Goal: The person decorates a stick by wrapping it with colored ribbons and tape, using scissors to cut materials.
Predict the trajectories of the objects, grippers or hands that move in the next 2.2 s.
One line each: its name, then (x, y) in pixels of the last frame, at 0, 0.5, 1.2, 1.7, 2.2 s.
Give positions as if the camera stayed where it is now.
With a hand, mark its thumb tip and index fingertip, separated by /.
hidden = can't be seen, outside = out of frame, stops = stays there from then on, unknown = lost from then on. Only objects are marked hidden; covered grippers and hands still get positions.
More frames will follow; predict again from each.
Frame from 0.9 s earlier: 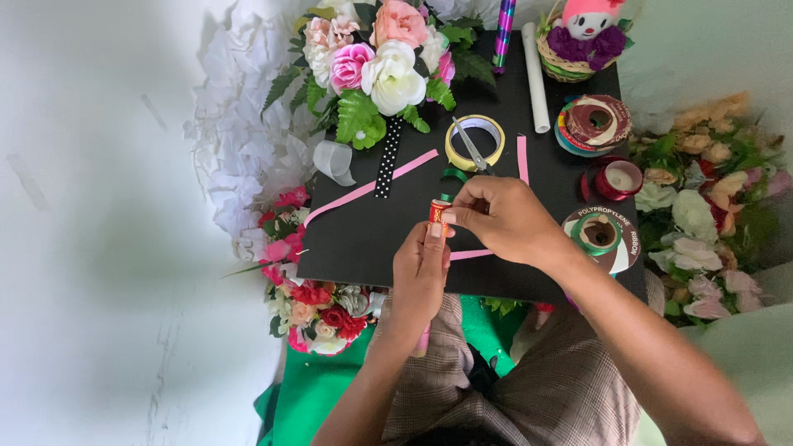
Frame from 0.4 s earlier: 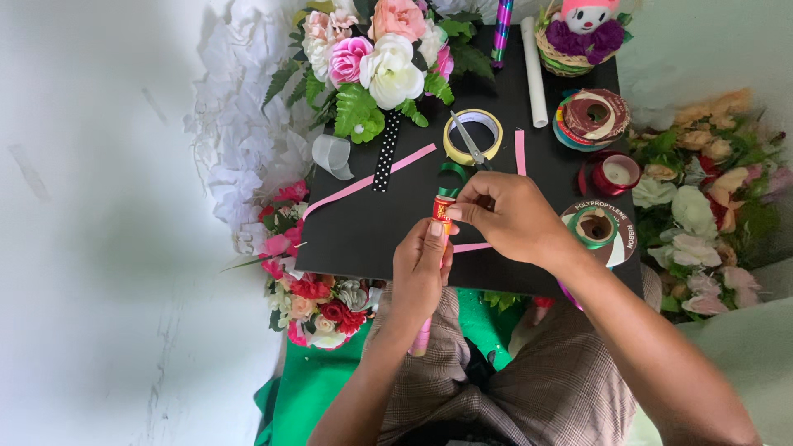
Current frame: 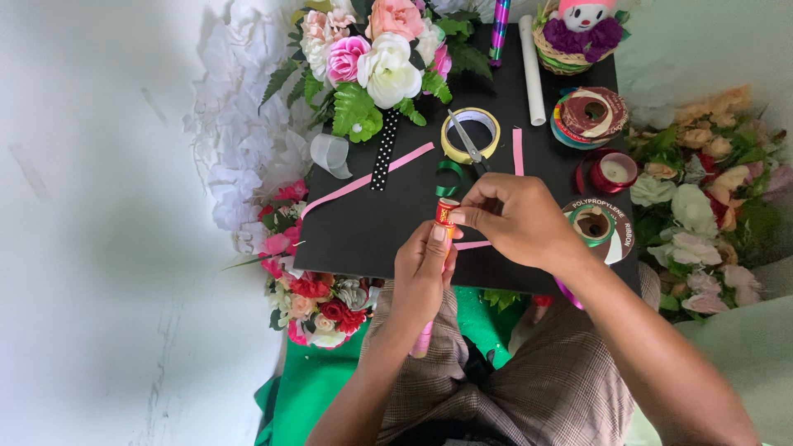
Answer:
pink and orange ribbon-wrapped stick: (434, 276) (445, 294) (433, 269) (437, 279) (439, 282)
left hand: (436, 228)/(462, 240) (448, 237)/(479, 256) (406, 215)/(438, 215) (374, 205)/(434, 187) (384, 205)/(431, 219)
right hand: (458, 208)/(462, 217) (462, 225)/(461, 226) (467, 265)/(457, 275) (453, 315)/(442, 309) (458, 317)/(441, 314)

